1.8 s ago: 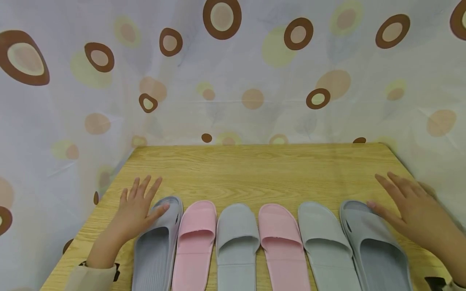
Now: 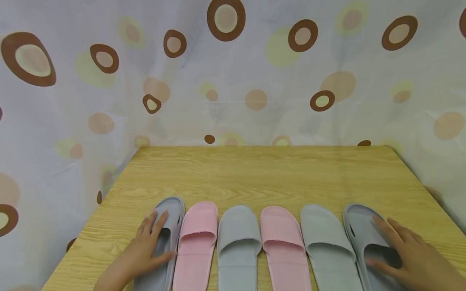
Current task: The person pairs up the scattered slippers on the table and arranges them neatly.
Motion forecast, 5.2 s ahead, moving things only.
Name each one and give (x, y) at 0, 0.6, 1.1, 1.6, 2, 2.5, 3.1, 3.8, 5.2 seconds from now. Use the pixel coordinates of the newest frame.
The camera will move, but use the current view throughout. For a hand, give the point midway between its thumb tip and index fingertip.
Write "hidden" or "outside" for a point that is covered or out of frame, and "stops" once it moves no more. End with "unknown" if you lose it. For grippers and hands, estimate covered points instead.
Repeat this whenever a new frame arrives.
dark gray slipper: (158, 244) (158, 244) (158, 244) (158, 244) (157, 245) (158, 245) (158, 243) (160, 236) (166, 220)
dark gray slipper: (379, 251) (379, 251) (379, 251) (379, 251) (379, 252) (379, 251) (376, 248) (373, 239) (367, 225)
left hand: (180, 228) (178, 233) (178, 232) (178, 233) (178, 233) (177, 233) (178, 230) (179, 222) (182, 205)
right hand: (370, 234) (370, 237) (374, 242) (375, 243) (374, 243) (379, 251) (375, 248) (372, 231) (362, 212)

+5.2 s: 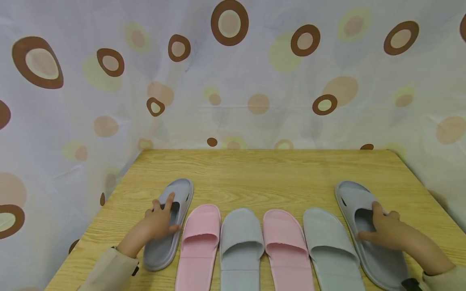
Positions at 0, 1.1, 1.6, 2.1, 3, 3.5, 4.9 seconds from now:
dark gray slipper: (168, 221) (172, 212) (174, 208) (175, 204) (178, 199) (179, 197) (182, 191)
dark gray slipper: (371, 229) hidden (360, 212) (357, 207) (349, 197) (346, 192) (335, 181)
left hand: (184, 207) (188, 197) (188, 194) (190, 192) (192, 187) (193, 185) (195, 179)

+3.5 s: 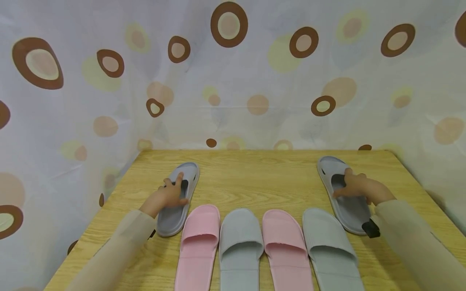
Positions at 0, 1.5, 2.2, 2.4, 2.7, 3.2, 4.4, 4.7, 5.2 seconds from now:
dark gray slipper: (178, 197) (181, 191) (184, 186) (185, 185) (185, 184) (187, 182) (192, 176) stops
dark gray slipper: (344, 192) (333, 182) (326, 178) (325, 178) (324, 177) (324, 177) (312, 174) (307, 175) (302, 175)
left hand: (192, 186) (195, 180) (197, 173) (197, 172) (197, 171) (198, 169) stops
right hand: (341, 180) (332, 169) (327, 167) (326, 166) (325, 165) (324, 166) (312, 164) (306, 164) (301, 163)

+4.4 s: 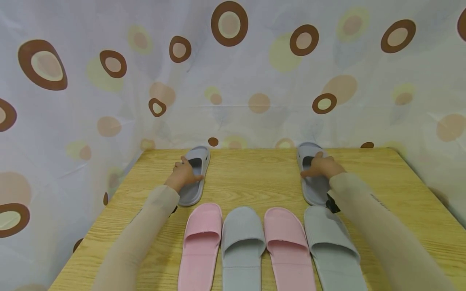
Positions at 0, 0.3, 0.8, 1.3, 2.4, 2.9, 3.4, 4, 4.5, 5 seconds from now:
dark gray slipper: (314, 172) (308, 173) (304, 173) (296, 174) (282, 173) (275, 173) (266, 173) (260, 173) (253, 172) (248, 172)
right hand: (314, 162) (308, 162) (302, 161) (295, 161) (281, 161) (275, 162) (266, 162) (260, 164) (254, 164) (249, 164)

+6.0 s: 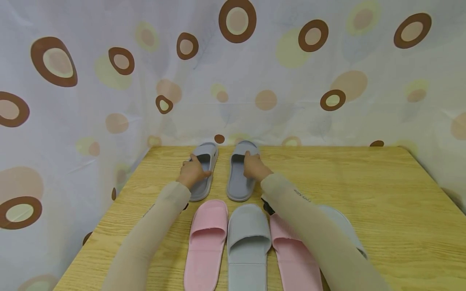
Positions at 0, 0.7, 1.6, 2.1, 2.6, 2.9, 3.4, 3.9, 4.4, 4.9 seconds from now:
dark gray slipper: (202, 171) (203, 170) (197, 170) (193, 170) (189, 170) stops
dark gray slipper: (243, 170) (235, 170) (225, 170) (217, 169) stops
left hand: (208, 162) (208, 162) (203, 162) (200, 161) (195, 162) (195, 162) (195, 162) (204, 159) (208, 159) (215, 161)
right hand: (253, 160) (245, 160) (238, 161) (232, 163) (226, 165) (225, 166) (238, 166) (251, 164) (259, 163) (271, 162)

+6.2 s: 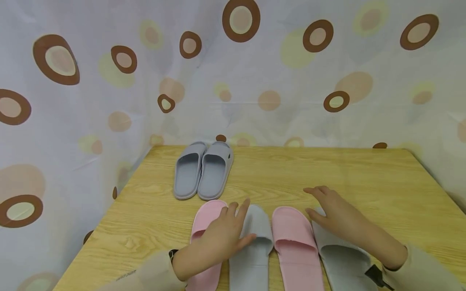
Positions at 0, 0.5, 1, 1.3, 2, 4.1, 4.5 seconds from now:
light gray slipper: (250, 250) (250, 250) (250, 250) (250, 249) (250, 249) (250, 235) (250, 224)
light gray slipper: (344, 255) (344, 255) (344, 255) (345, 254) (344, 253) (338, 241) (334, 234)
left hand: (256, 214) (266, 236) (270, 249) (272, 251) (273, 251) (269, 262) (270, 247)
right hand: (306, 198) (327, 225) (334, 242) (332, 244) (333, 247) (340, 250) (340, 254)

